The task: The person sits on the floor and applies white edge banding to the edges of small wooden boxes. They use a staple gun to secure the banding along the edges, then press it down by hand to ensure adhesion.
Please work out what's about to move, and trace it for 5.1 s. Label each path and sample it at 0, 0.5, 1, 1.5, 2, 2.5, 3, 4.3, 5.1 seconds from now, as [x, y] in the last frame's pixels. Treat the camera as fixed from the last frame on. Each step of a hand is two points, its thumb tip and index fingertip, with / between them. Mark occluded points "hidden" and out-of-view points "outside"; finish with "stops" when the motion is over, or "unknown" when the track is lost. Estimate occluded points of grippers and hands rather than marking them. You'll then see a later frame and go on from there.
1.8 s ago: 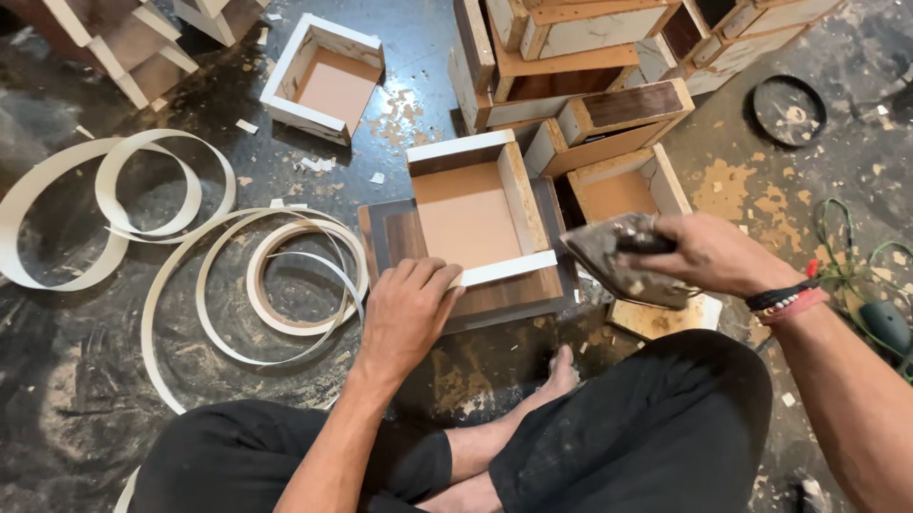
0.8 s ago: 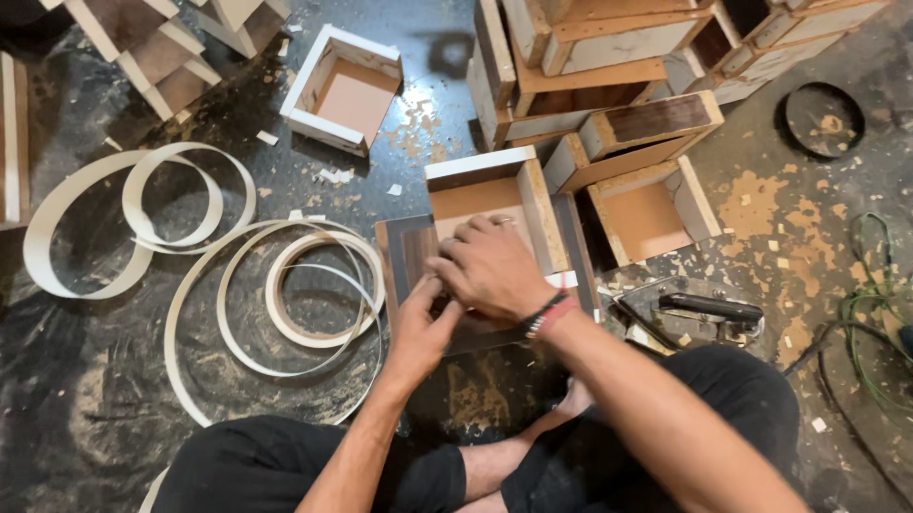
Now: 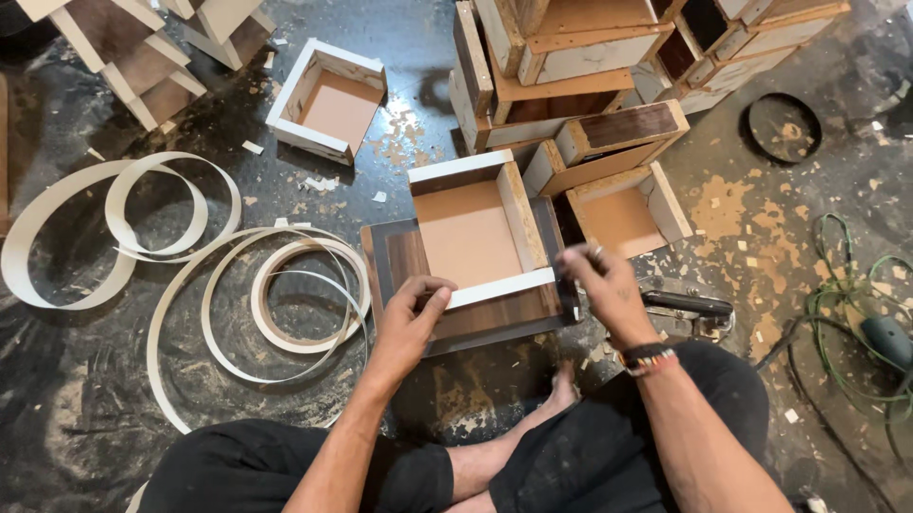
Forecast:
long coiled white edge banding strip: [253, 325] [253, 325] [253, 325] [253, 325] [253, 325] [253, 325] [253, 325] [239, 339] [243, 330]
left hand: [447, 293]/[452, 292] [451, 292]/[455, 291] [451, 295]/[452, 296] [449, 297]/[450, 297] [448, 297]/[450, 298] [447, 297]/[448, 299] [446, 300]/[446, 297] [319, 274]/[322, 264] [418, 315]/[425, 309]
right hand: [564, 250]/[554, 254] [556, 273]/[554, 279] [552, 293]/[557, 283] [543, 274]/[558, 286] [552, 275]/[551, 272] [552, 273]/[541, 278] [504, 250]/[504, 233] [498, 300]/[501, 270] [527, 291]/[533, 291]

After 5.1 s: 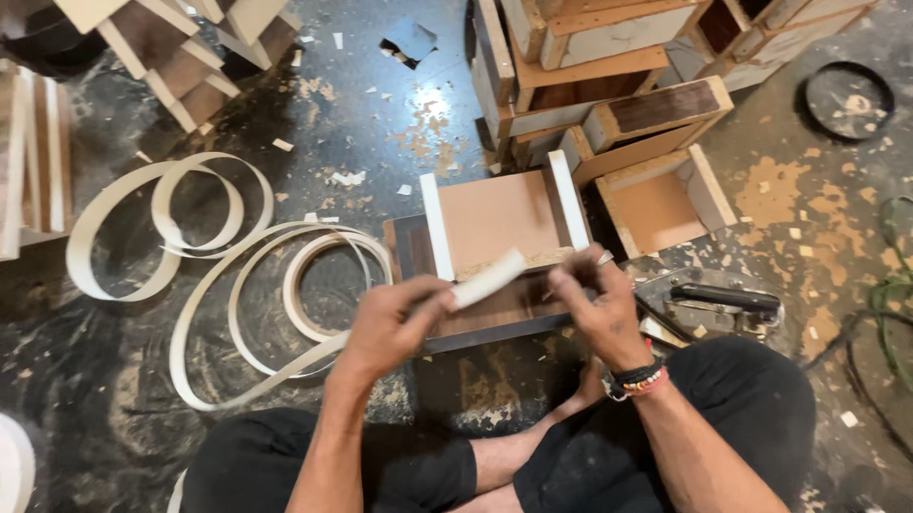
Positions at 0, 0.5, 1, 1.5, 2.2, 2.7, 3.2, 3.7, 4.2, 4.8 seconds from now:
metal clothes iron with black handle: [709, 308] [709, 308] [709, 308] [709, 308] [709, 308] [718, 285] [630, 254] [566, 258] [576, 256] [554, 260]
small three-sided wooden box: [502, 224] [507, 219] [504, 215] [508, 215] [511, 217] [511, 217] [505, 220] [483, 224] stops
long coiled white edge banding strip: [278, 316] [291, 300] [296, 300] [304, 297] [300, 297] [290, 300] [274, 309] [258, 313] [251, 314] [249, 319]
left hand: [446, 302]/[452, 296] [481, 298]/[481, 267] [481, 282]/[480, 241] [500, 282]/[505, 259] [496, 281]/[522, 260] [496, 285]/[526, 260] [498, 285]/[524, 260] [479, 283]/[492, 270] [460, 291]/[467, 278] [463, 289]/[463, 276]
right hand: [557, 276]/[563, 277] [554, 285]/[553, 263] [565, 268]/[561, 244] [563, 265]/[562, 244] [670, 247]/[683, 222] [713, 271]/[733, 252] [646, 185]/[658, 172] [551, 199]/[575, 177] [564, 202]/[586, 185] [539, 205]/[564, 180]

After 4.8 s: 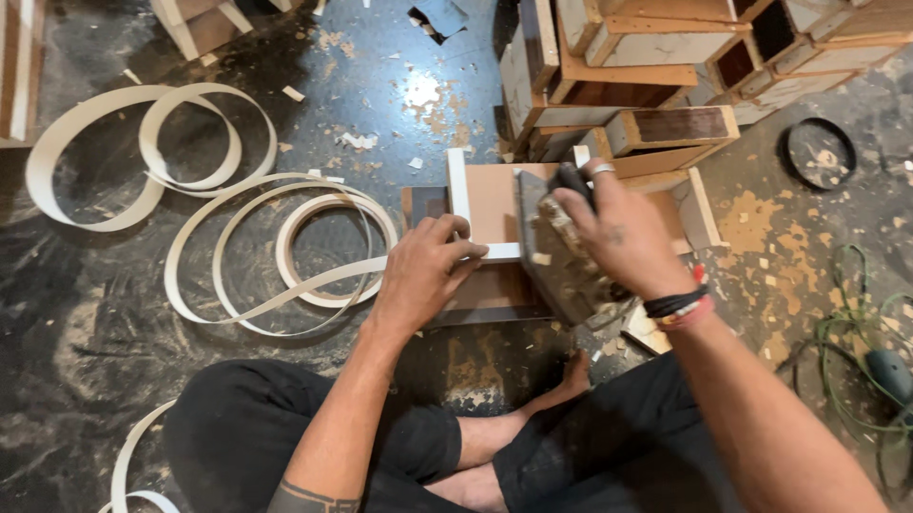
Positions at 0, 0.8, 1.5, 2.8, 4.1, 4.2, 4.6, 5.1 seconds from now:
metal clothes iron with black handle: [568, 245] [485, 258] [494, 259] [524, 253] [687, 275] [690, 286] [680, 321] [723, 324]
small three-sided wooden box: [499, 207] [515, 203] [515, 203] [515, 203] [545, 207] [546, 207] [549, 202] [529, 206]
long coiled white edge banding strip: [271, 256] [265, 260] [264, 261] [289, 273] stops
left hand: [475, 262]/[476, 249] [453, 251]/[445, 252] [460, 258]/[461, 231] [444, 250]/[446, 228] [496, 271]/[487, 257] [496, 274]/[489, 256] [515, 267]/[518, 242] [493, 266]/[496, 241]
right hand: [562, 193]/[584, 174] [490, 203]/[513, 180] [493, 205]/[517, 180] [515, 206]/[543, 179] [690, 269]/[697, 265] [690, 286]/[699, 275] [678, 319]/[682, 288] [588, 258]/[587, 237]

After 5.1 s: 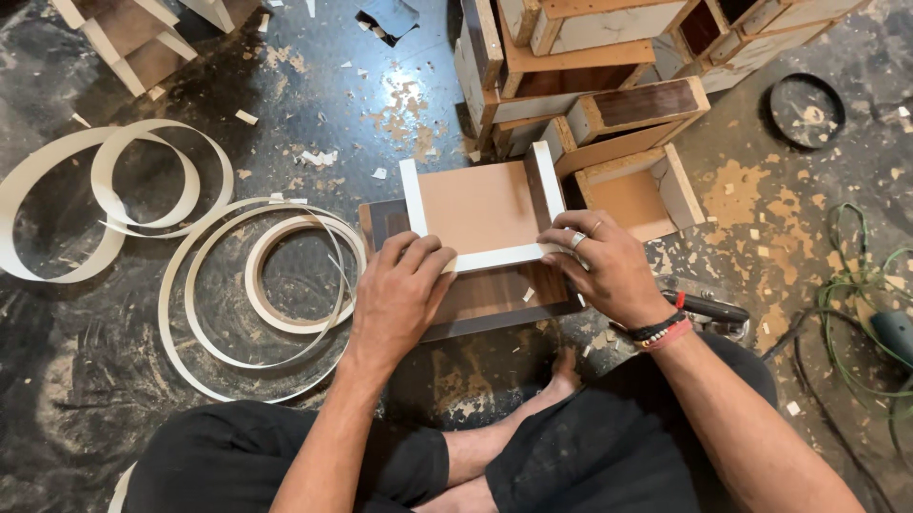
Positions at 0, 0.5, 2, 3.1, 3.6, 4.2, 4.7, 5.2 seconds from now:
small three-sided wooden box: [482, 211] [482, 210] [474, 212] [476, 213] [424, 221] [340, 44] stops
left hand: [449, 278]/[449, 253] [456, 271]/[446, 243] [462, 280]/[454, 223] [466, 272]/[446, 219] [373, 237]/[345, 227] [327, 138]/[319, 129] [346, 260]/[333, 263] [332, 231]/[332, 215]
right hand: [548, 258]/[544, 237] [543, 257]/[538, 235] [516, 198]/[529, 140] [569, 237]/[562, 231] [531, 262]/[530, 235] [522, 262]/[523, 239] [616, 190]/[614, 187] [676, 179]/[687, 171]

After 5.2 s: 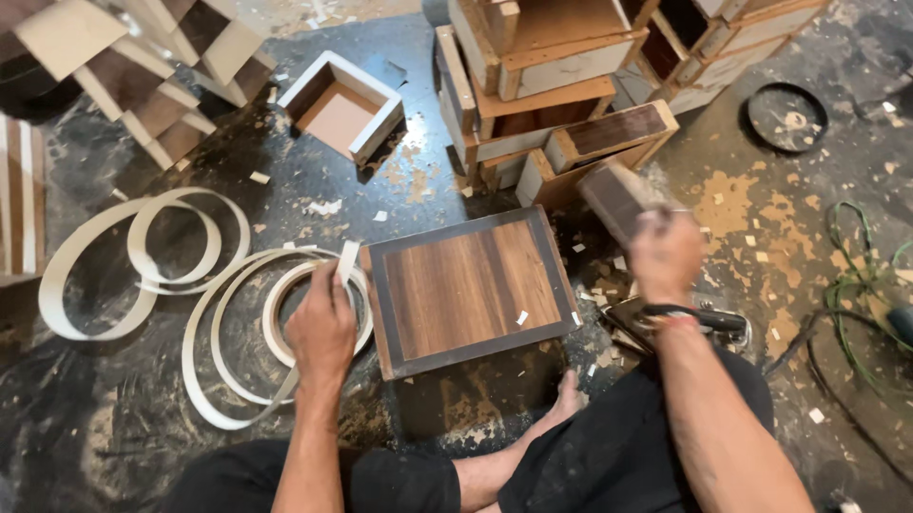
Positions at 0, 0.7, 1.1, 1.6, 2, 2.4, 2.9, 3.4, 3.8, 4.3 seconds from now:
metal clothes iron with black handle: [692, 325] [692, 325] [692, 325] [692, 325] [692, 325] [692, 325] [682, 291] [551, 276] [486, 292] [451, 306]
small three-sided wooden box: [628, 207] [451, 253] [447, 251] [452, 247] [457, 245] [460, 232] [459, 238] [450, 233] [441, 238] [440, 232]
long coiled white edge banding strip: [268, 338] [261, 334] [275, 326] [286, 325] [288, 322] [285, 322] [280, 330] [273, 329] [264, 332] [272, 332]
left hand: [337, 275]/[336, 260] [425, 304]/[413, 276] [471, 327]/[466, 298] [465, 327]/[461, 301] [460, 323]/[465, 296] [459, 309]/[468, 283] [465, 306]/[469, 288] [468, 305]/[468, 288] [440, 305]/[436, 282] [430, 305]/[425, 305]
right hand: [649, 200]/[660, 191] [508, 310]/[499, 285] [497, 317]/[494, 292] [532, 299]/[530, 276] [536, 293]/[533, 273] [642, 283]/[650, 254] [693, 253]/[715, 268] [560, 212]/[579, 212] [490, 228]/[513, 223] [455, 243]/[480, 228]

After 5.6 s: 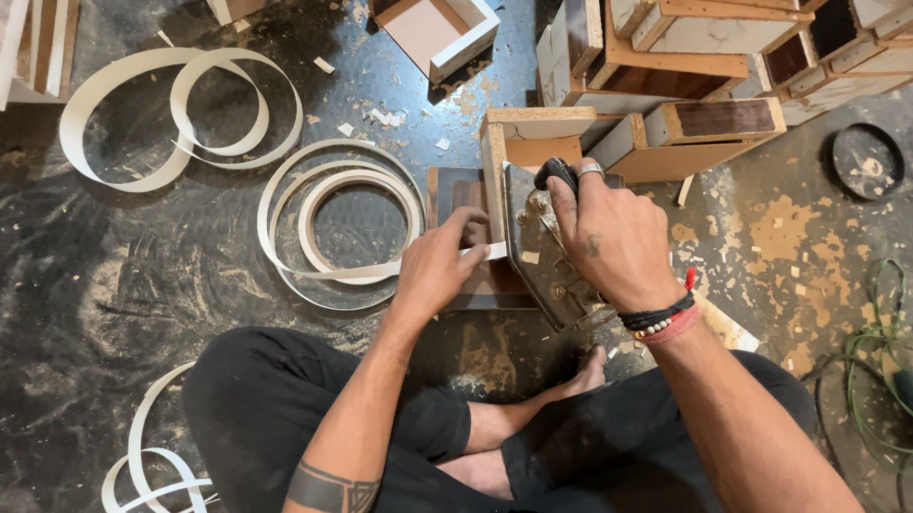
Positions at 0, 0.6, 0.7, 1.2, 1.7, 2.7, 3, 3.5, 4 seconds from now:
metal clothes iron with black handle: [553, 245] [553, 246] [554, 246] [590, 252] [692, 271] [722, 306] stops
small three-sided wooden box: [538, 168] [538, 168] [538, 168] [536, 175] [551, 181] [551, 168] [549, 178] stops
left hand: [484, 249]/[481, 218] [489, 256]/[518, 227] [470, 266]/[493, 232] [506, 263]/[510, 235] [523, 259]/[523, 242] [502, 259]/[522, 237] [517, 261]/[525, 236] [582, 268]/[592, 204] [530, 263]/[540, 217]
right hand: [552, 184]/[579, 179] [554, 185]/[577, 177] [554, 185]/[579, 174] [589, 187]/[601, 183] [689, 232]/[702, 226] [501, 188]/[513, 199] [610, 153]/[588, 195] [608, 209]/[596, 198] [610, 233]/[600, 235]

